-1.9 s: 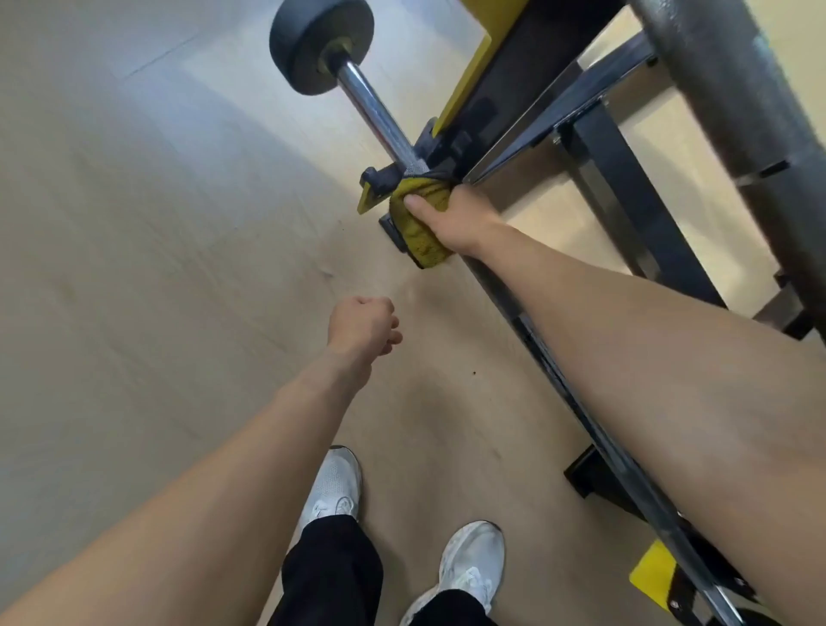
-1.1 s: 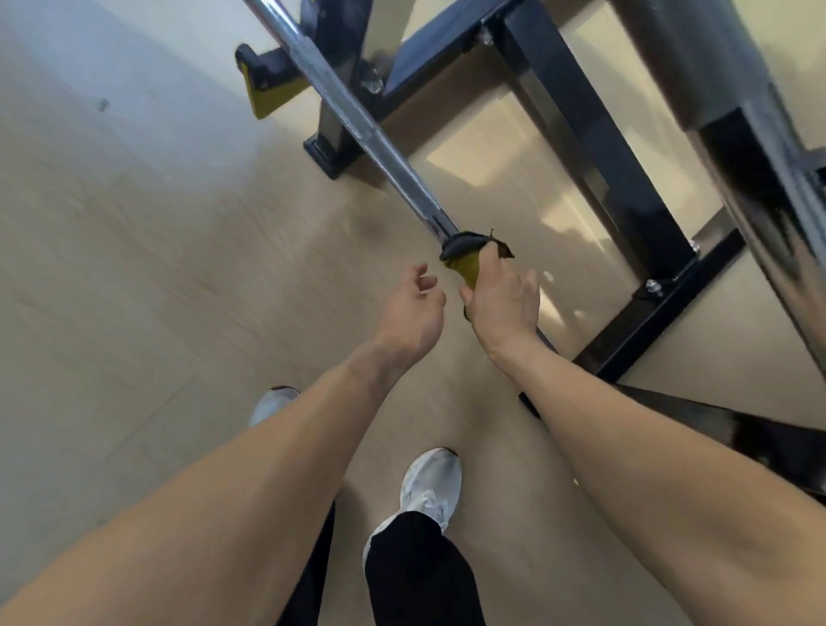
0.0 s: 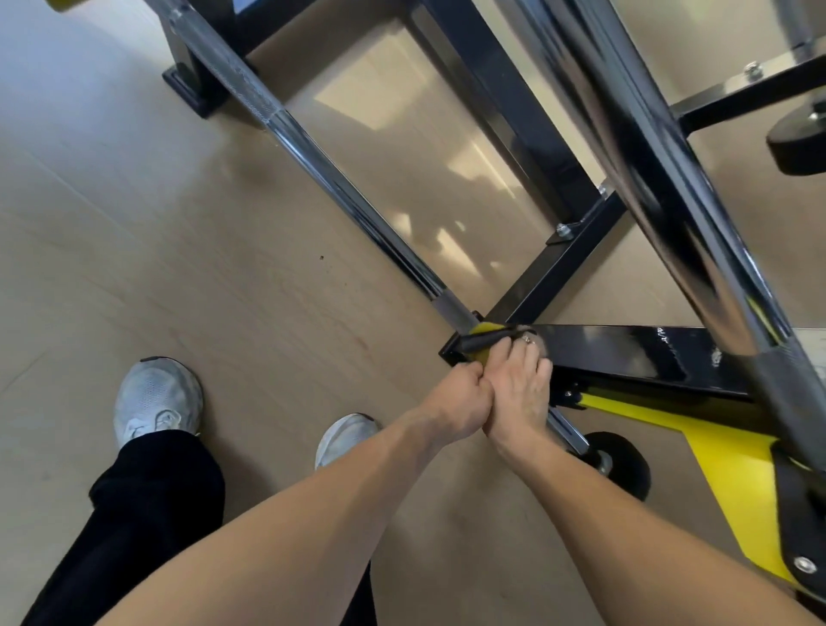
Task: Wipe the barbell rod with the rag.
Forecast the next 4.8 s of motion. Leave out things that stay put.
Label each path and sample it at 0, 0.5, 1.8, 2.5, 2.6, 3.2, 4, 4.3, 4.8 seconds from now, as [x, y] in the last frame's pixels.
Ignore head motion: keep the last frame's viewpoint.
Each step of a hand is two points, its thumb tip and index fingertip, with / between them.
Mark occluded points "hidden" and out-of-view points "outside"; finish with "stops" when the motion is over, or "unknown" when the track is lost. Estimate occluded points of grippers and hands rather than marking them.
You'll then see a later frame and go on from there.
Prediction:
yellow and dark gray rag: [488, 341] [479, 377] [233, 97] [168, 26] [144, 4] [175, 59] [153, 24] outside [138, 19]
left hand: [487, 377]/[494, 381] [478, 410]/[468, 378] [143, 19]/[138, 26] outside outside outside outside outside outside
right hand: [502, 375]/[503, 350] [469, 417]/[468, 386] [159, 70]/[215, 66] outside/[151, 3] outside outside/[166, 3] outside outside outside

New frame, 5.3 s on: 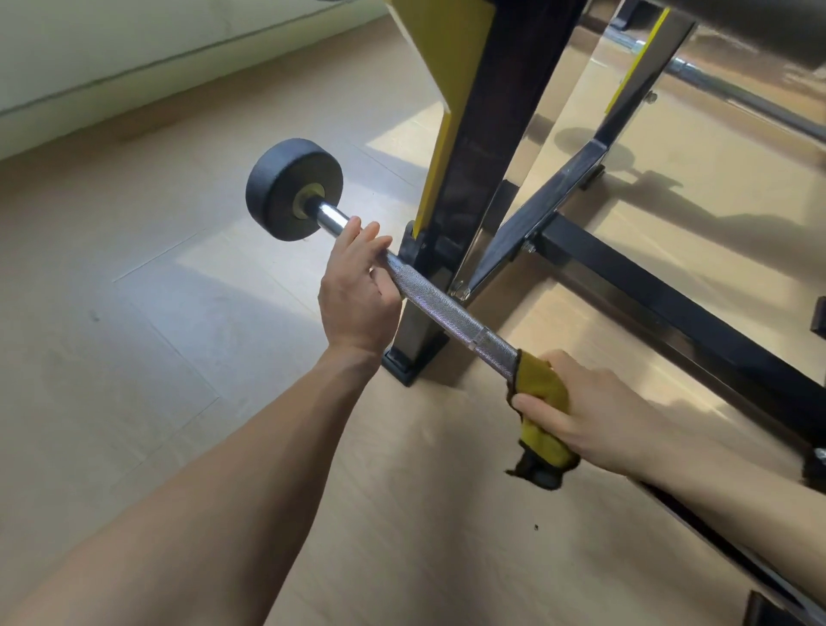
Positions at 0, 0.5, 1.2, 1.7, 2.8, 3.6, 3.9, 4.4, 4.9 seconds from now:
yellow and dark gray rag: [542, 416] [420, 299] [407, 288] [523, 407] [436, 318] outside outside outside outside
left hand: [382, 259]/[385, 238] [380, 259]/[386, 237] [377, 261]/[382, 235] [380, 258]/[381, 234] [378, 262]/[382, 241] [802, 493]/[790, 491] outside/[783, 595] [823, 568]/[768, 586] [818, 559]/[778, 586]
right hand: [507, 395]/[525, 378] [415, 300]/[425, 282] [405, 286]/[418, 282] [491, 347]/[513, 389] [427, 318]/[419, 261] outside outside outside/[766, 575] outside

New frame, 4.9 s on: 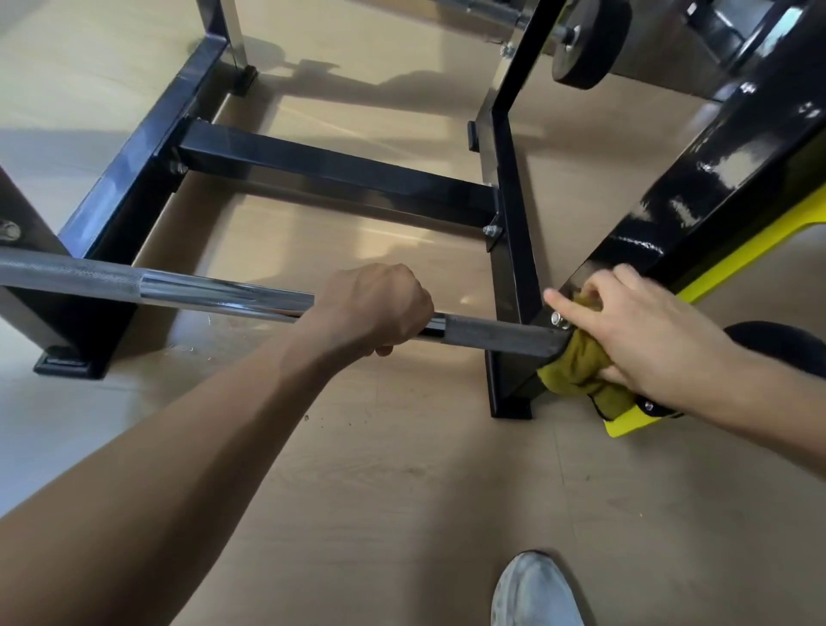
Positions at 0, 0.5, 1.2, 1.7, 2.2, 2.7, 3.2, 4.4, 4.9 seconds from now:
yellow and dark gray rag: [583, 359] [514, 370] [498, 353] [529, 353] [536, 351] [506, 346] [456, 340] [480, 343] [548, 344]
left hand: [419, 288]/[401, 325] [414, 304]/[400, 335] [411, 307]/[401, 336] [409, 301]/[399, 324] [414, 292]/[395, 322] [417, 292]/[396, 327] [422, 292]/[397, 327] [417, 284]/[402, 307] [414, 283]/[403, 307]
right hand: [583, 368]/[546, 288] [519, 350]/[505, 314] [502, 328]/[509, 329] [540, 323]/[545, 330] [546, 352]/[558, 321] [518, 339]/[533, 324] [451, 356]/[469, 325] [476, 355]/[486, 337] [547, 360]/[561, 336]

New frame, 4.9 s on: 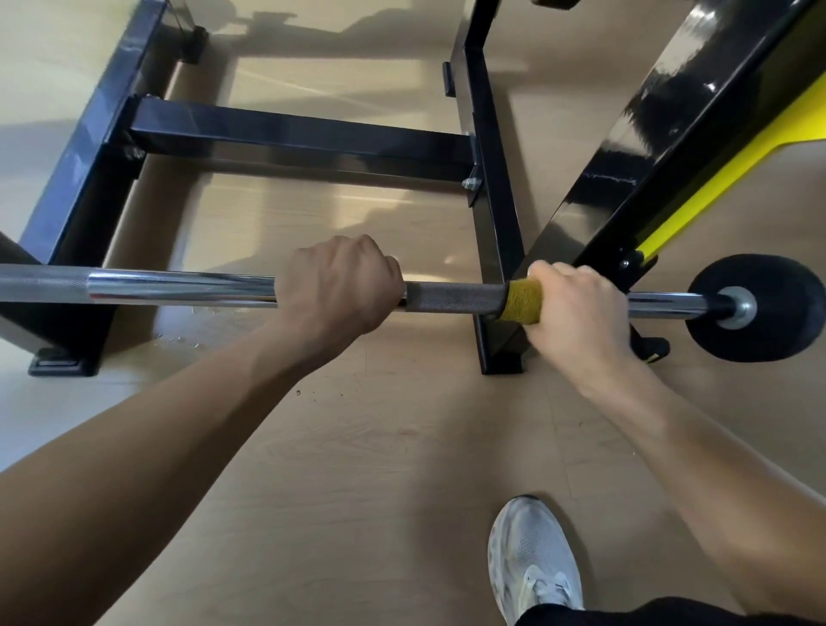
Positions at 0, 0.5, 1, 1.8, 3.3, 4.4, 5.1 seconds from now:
yellow and dark gray rag: [521, 301] [443, 297] [534, 193] hidden outside outside outside
left hand: [374, 253]/[363, 279] [388, 242]/[379, 216] outside/[498, 26] unknown
right hand: [522, 318]/[533, 291] [456, 290]/[420, 296] [545, 48]/[506, 105] unknown

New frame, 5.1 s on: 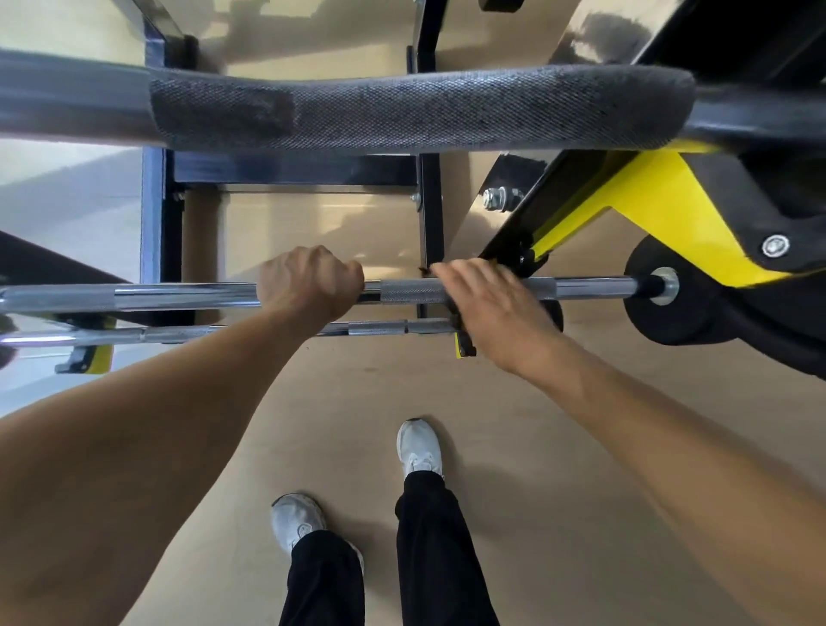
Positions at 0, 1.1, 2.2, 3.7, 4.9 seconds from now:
yellow and dark gray rag: [452, 299] [500, 295] [386, 298] [451, 299] [52, 334]
left hand: [345, 257]/[322, 288] [344, 254]/[322, 287] [348, 252]/[322, 285] [340, 255]/[324, 289] outside/[41, 375]
right hand: [473, 307]/[437, 262] [506, 292]/[517, 282] [388, 297]/[390, 273] [461, 287]/[453, 281] [54, 308]/[73, 266]

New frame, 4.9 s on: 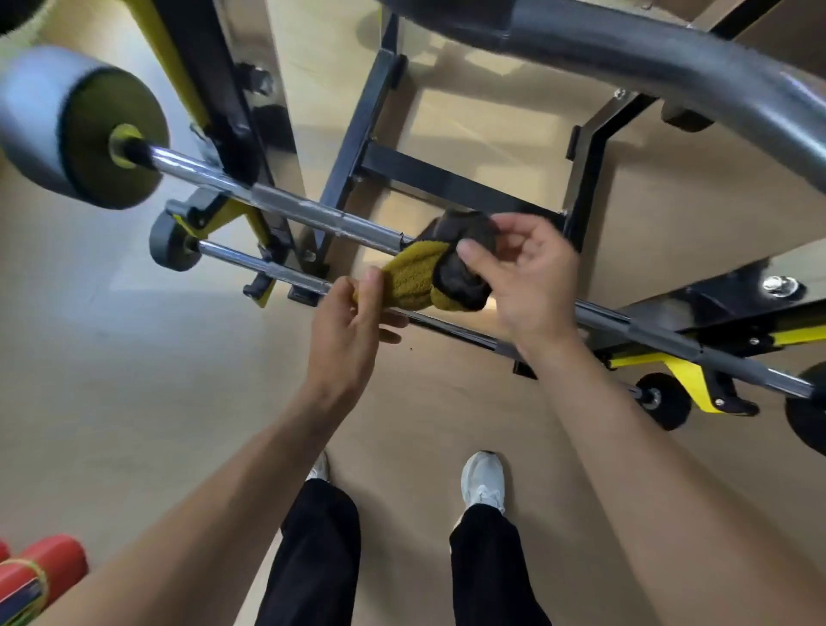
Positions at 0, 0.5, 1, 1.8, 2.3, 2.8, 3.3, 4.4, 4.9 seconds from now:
yellow and dark gray rag: [439, 267] [297, 226] [284, 214] [396, 247] [284, 205] [282, 253] [264, 199] [322, 221] [317, 217]
left hand: [378, 269]/[385, 295] [260, 245]/[236, 227] [200, 146]/[212, 148] [224, 152]/[210, 156] [222, 151]/[208, 153] [225, 157]/[204, 155] [221, 151]/[211, 164] [220, 149]/[218, 178] [236, 149]/[218, 166]
right hand: [460, 248]/[488, 222] [309, 253]/[338, 203] [304, 229]/[327, 215] [397, 272]/[407, 256] [296, 228]/[306, 213] [244, 177]/[259, 194] [277, 204]/[287, 214] [322, 241]/[342, 231] [351, 254]/[338, 193]

